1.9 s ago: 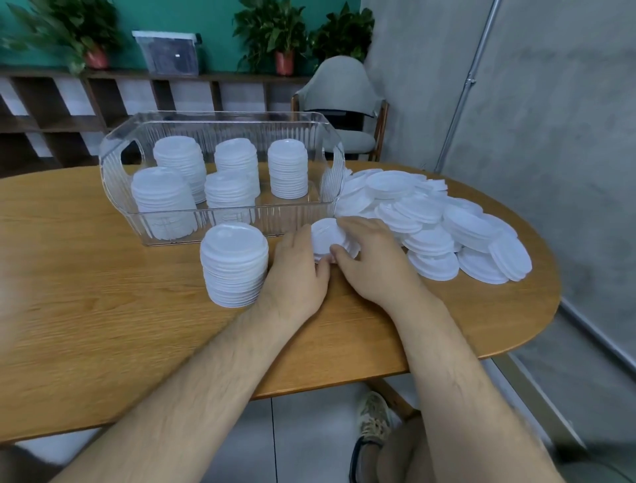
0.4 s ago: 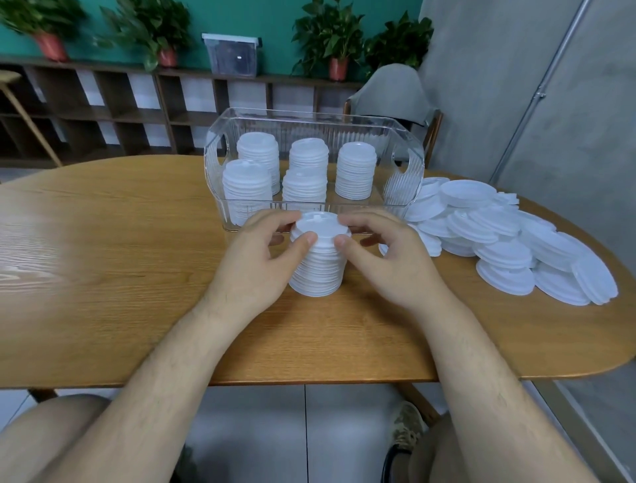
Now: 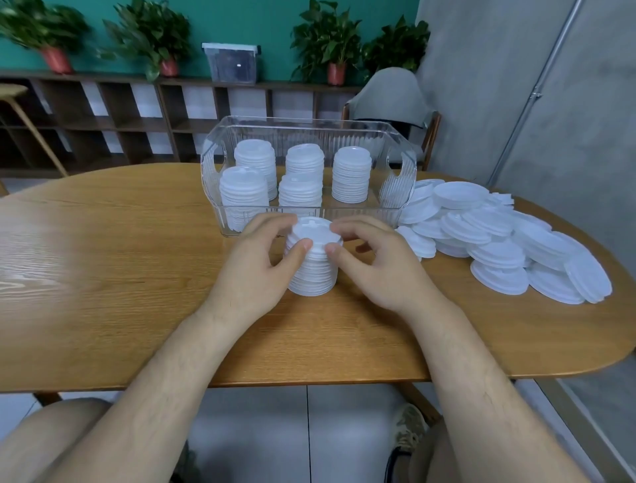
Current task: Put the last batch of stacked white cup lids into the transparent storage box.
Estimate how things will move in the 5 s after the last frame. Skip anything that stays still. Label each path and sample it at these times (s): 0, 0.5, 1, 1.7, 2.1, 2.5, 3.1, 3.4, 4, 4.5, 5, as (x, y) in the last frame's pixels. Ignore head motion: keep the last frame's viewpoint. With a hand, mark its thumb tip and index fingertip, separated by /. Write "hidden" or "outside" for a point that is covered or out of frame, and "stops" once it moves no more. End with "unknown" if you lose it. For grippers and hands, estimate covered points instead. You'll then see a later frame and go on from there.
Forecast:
small bunch of white cup lids: (417, 242) (417, 242) (420, 242) (400, 215) (340, 208) (319, 219) (305, 231) (305, 230) (304, 228) (304, 228) hidden
small bunch of white cup lids: hidden hidden hidden (402, 249) (402, 249) (402, 249) (402, 249) (402, 249) (405, 247) (414, 237) (326, 207)
left hand: (307, 240)/(298, 214) (419, 246)/(412, 221) (416, 250)/(408, 233) (401, 226)/(388, 199) (333, 223)/(323, 190) (310, 232)/(299, 206) (299, 241)/(287, 218) (351, 245)/(346, 218) (397, 253)/(389, 241) (414, 247)/(402, 219) (324, 216)/(308, 187)
right hand: (329, 245)/(328, 230) (417, 248)/(418, 226) (427, 249)/(433, 234) (417, 226)/(421, 210) (354, 220)/(359, 198) (328, 230)/(333, 213) (315, 240)/(319, 220) (362, 233)/(361, 212) (408, 259)/(416, 238) (425, 244)/(426, 225) (341, 220)/(342, 197)

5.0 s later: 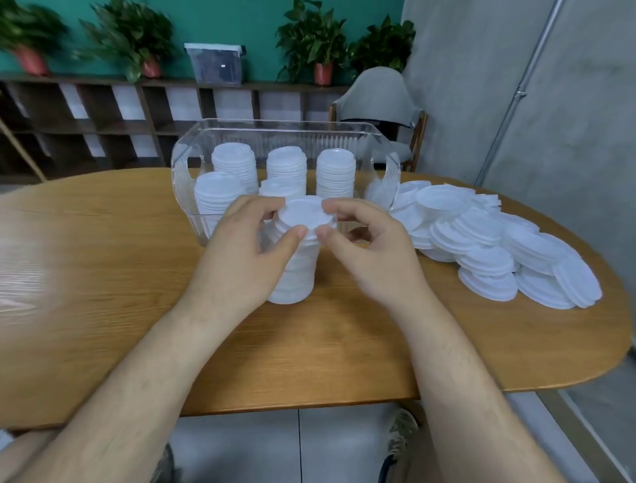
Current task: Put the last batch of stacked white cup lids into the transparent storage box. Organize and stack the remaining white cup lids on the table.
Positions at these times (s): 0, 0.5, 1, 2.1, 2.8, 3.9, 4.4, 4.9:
tall stack of white cup lids: (295, 271) (295, 271) (279, 253) (345, 128) (354, 195) (355, 201) stops
small bunch of white cup lids: (304, 216) (288, 230) hidden hidden hidden hidden hidden hidden
small bunch of white cup lids: hidden hidden hidden hidden hidden (454, 189) (456, 197) (438, 212)
left hand: (302, 226)/(285, 195) (283, 240)/(273, 213) (285, 283)/(264, 224) (361, 167)/(338, 137) (363, 221)/(347, 199) (427, 213)/(427, 192) (432, 207)/(433, 207) (419, 237)/(419, 196)
right hand: (321, 229)/(322, 205) (303, 243)/(303, 221) (297, 247)/(292, 226) (361, 110)/(348, 94) (360, 174)/(356, 169) (447, 226)/(441, 216) (469, 206)/(450, 207) (451, 221)/(440, 220)

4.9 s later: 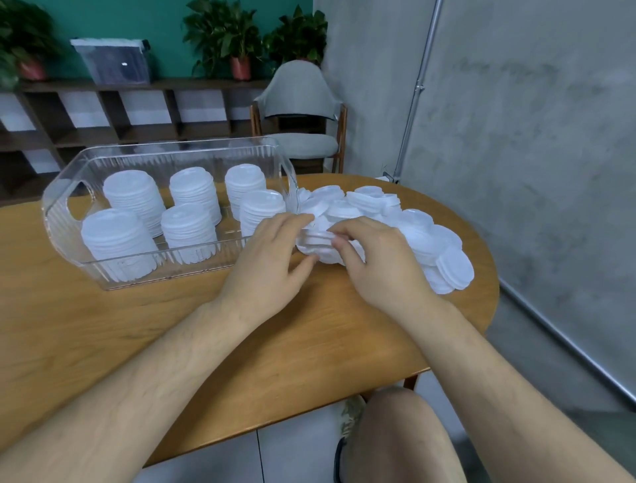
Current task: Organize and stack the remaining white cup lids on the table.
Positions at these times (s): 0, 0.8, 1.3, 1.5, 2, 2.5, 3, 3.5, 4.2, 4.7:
small bunch of white cup lids: (318, 237) (280, 299) (282, 292) (282, 292) (282, 292) (282, 292) (282, 292) hidden hidden hidden
small bunch of white cup lids: hidden (375, 234) (375, 234) (377, 232) (360, 233) (296, 273) (285, 293) (286, 286) (274, 282) (266, 279)
left hand: (313, 256)/(309, 217) (298, 312)/(286, 272) (378, 245)/(368, 214) (381, 245)/(365, 214) (368, 246)/(350, 214) (301, 290)/(292, 252) (287, 315)/(289, 269) (290, 299)/(286, 264) (340, 261)/(332, 233) (340, 258)/(336, 228)
right hand: (338, 239)/(330, 237) (308, 292)/(302, 282) (386, 240)/(396, 219) (389, 242)/(388, 227) (373, 239)/(373, 225) (311, 284)/(309, 260) (296, 307)/(294, 282) (296, 296)/(295, 273) (355, 258)/(365, 238) (357, 258)/(368, 235)

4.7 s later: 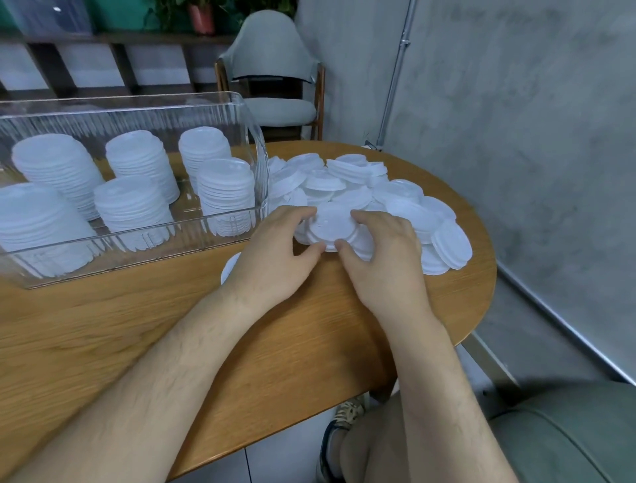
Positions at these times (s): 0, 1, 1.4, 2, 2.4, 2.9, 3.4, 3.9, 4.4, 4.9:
small bunch of white cup lids: (332, 225) (248, 272) (248, 273) (258, 278) (258, 278) (258, 278) (258, 278) (258, 278) (258, 278) hidden
small bunch of white cup lids: (410, 213) (410, 213) (410, 213) (412, 215) (413, 216) (371, 217) (339, 214) (251, 234) (236, 228) (250, 259)
small bunch of white cup lids: hidden (446, 248) (446, 248) (451, 238) (454, 233) (406, 236) (391, 241) stops
left hand: (321, 239)/(316, 204) (248, 289)/(240, 248) (250, 291)/(241, 248) (362, 212)/(358, 180) (414, 230)/(403, 194) (375, 231)/(364, 199) (347, 229)/(330, 187) (256, 265)/(232, 218) (236, 269)/(207, 208) (247, 292)/(240, 239)
right hand: (341, 239)/(353, 211) (256, 289)/(264, 256) (257, 291)/(264, 260) (387, 216)/(391, 200) (434, 236)/(452, 210) (388, 238)/(399, 206) (365, 226)/(370, 206) (281, 245)/(285, 218) (262, 236)/(259, 214) (258, 277)/(267, 240)

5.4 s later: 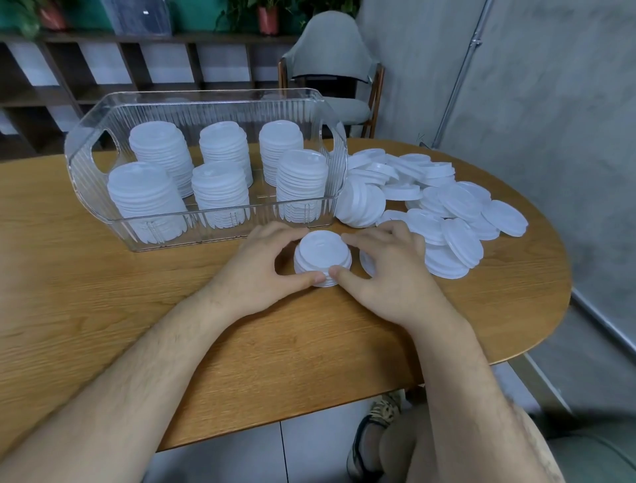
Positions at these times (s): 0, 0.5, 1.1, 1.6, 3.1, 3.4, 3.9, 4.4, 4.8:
small bunch of white cup lids: (323, 252) (311, 251) (293, 249) (293, 249) hidden hidden hidden hidden hidden
small bunch of white cup lids: (370, 260) (370, 260) (381, 253) (377, 245) (315, 250) (314, 249) (309, 245) stops
small bunch of white cup lids: (462, 242) (462, 242) (462, 242) (462, 242) (462, 242) (462, 242) (462, 242) (474, 233) (420, 207)
left hand: (324, 276)/(314, 229) (322, 269)/(308, 221) (389, 272)/(368, 227) (389, 265)/(368, 221) (316, 263)/(310, 231) (322, 258)/(309, 220) (434, 234)/(428, 205) (462, 236)/(460, 207) (407, 218)/(400, 190)
right hand: (330, 264)/(336, 233) (328, 263)/(335, 229) (404, 271)/(415, 235) (392, 266)/(401, 233) (323, 264)/(326, 239) (326, 258)/(333, 226) (444, 233)/(457, 212) (465, 241)/(482, 234) (419, 222)/(434, 197)

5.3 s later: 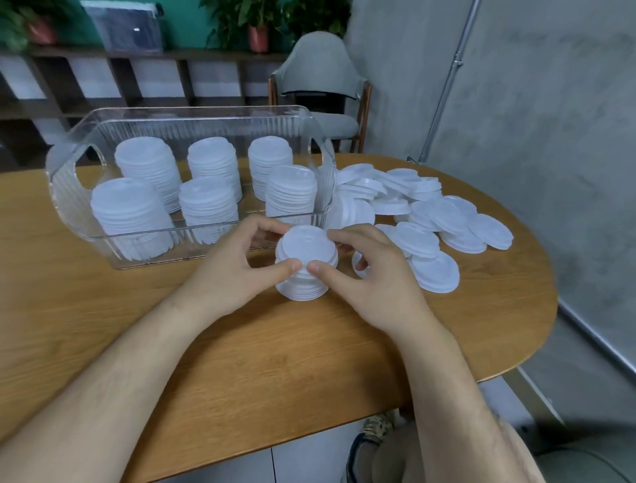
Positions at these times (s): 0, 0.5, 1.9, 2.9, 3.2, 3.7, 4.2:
small bunch of white cup lids: (414, 240) (414, 240) (422, 238) (324, 238) (305, 252) (302, 259) (303, 260)
left hand: (300, 265)/(293, 232) (292, 270)/(293, 236) (416, 228)/(406, 209) (314, 252)/(308, 224) (295, 263)/(293, 235) (295, 269)/(294, 241) (293, 270)/(293, 241)
right hand: (312, 265)/(322, 233) (311, 275)/(315, 243) (433, 235)/(446, 221) (329, 257)/(339, 228) (311, 267)/(319, 240) (311, 274)/(317, 245) (308, 274)/(314, 245)

